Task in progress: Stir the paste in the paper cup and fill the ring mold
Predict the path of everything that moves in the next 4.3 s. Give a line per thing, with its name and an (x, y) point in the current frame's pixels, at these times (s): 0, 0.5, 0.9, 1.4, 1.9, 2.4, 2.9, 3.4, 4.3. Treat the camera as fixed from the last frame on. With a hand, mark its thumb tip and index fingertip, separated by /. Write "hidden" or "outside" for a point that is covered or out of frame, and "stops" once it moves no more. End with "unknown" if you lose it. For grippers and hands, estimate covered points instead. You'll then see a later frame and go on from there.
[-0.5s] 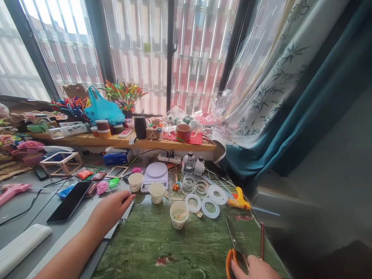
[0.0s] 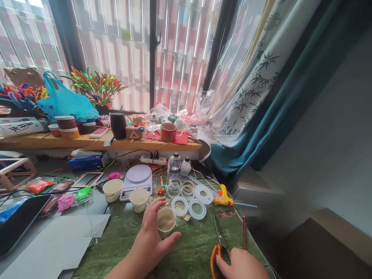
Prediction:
paper cup of paste: (166, 222) (168, 225) (172, 231) (165, 220) (166, 219) (166, 220) (165, 218) (169, 221) (170, 229)
wooden stirring stick: (168, 222) (170, 225) (176, 230) (170, 211) (171, 217) (173, 210) (170, 221) (174, 216) (175, 228)
left hand: (173, 231)/(166, 207) (169, 234)/(168, 209) (171, 240)/(174, 216) (165, 230)/(166, 208) (167, 226)/(168, 207) (170, 225)/(168, 206) (170, 227)/(169, 207) (171, 227)/(171, 207) (174, 234)/(175, 224)

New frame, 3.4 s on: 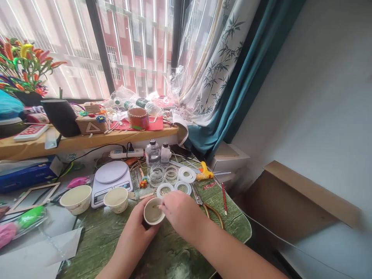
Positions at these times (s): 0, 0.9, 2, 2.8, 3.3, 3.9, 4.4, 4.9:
paper cup of paste: (154, 212) (157, 221) (158, 223) (160, 224) (157, 223) (157, 225) (156, 223) (157, 222)
wooden stirring stick: (159, 207) (161, 218) (161, 222) (164, 220) (167, 214) (162, 221) (168, 208) (166, 215)
left hand: (157, 218)/(154, 199) (161, 224)/(161, 213) (167, 229)/(161, 212) (166, 234)/(162, 212) (161, 232)/(158, 208) (161, 233)/(158, 210) (162, 231)/(157, 208) (161, 227)/(157, 209)
right hand: (162, 208)/(165, 212) (166, 220)/(165, 224) (170, 219)/(181, 231) (174, 217)/(182, 231) (178, 207)/(185, 221) (171, 212)/(179, 222) (181, 200)/(188, 215) (173, 217)/(183, 226)

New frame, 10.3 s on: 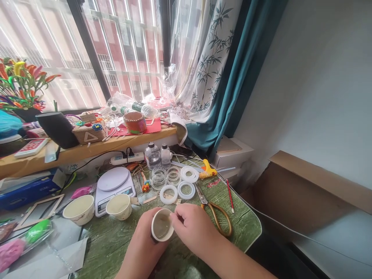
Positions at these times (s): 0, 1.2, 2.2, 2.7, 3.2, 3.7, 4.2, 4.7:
wooden stirring stick: (166, 219) (166, 221) (166, 227) (168, 220) (165, 230) (168, 219) (168, 224) (169, 219)

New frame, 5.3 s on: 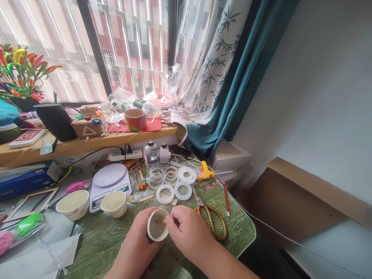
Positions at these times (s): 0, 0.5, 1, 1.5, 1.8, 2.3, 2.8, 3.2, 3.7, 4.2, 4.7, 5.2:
wooden stirring stick: (163, 222) (164, 225) (163, 222) (166, 219) (165, 232) (165, 227) (164, 209) (165, 204) (163, 217) (162, 210) (162, 215) (166, 219)
left hand: (162, 230)/(161, 214) (160, 233)/(163, 215) (160, 234)/(163, 216) (167, 234)/(164, 217) (165, 233)/(164, 218) (163, 229)/(160, 213) (162, 228)/(155, 209) (163, 228)/(158, 207) (163, 226)/(158, 209) (162, 228)/(157, 208) (163, 227)/(159, 210) (158, 231)/(162, 214)
right hand: (170, 222)/(179, 230) (169, 217)/(177, 228) (169, 220)/(177, 231) (173, 216)/(181, 230) (172, 223)/(180, 236) (170, 223)/(179, 236) (176, 203)/(180, 216) (179, 198)/(183, 212) (170, 214)/(179, 225) (174, 202)/(180, 214) (171, 210)/(180, 221) (174, 216)/(182, 226)

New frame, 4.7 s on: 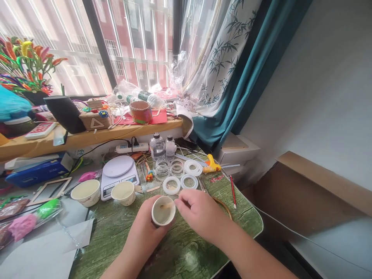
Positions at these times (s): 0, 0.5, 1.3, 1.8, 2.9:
left hand: (170, 215)/(165, 200) (165, 219)/(168, 203) (169, 219)/(168, 203) (168, 220)/(169, 203) (174, 222)/(170, 205)
right hand: (178, 200)/(187, 210) (180, 206)/(189, 215) (173, 204)/(179, 214) stops

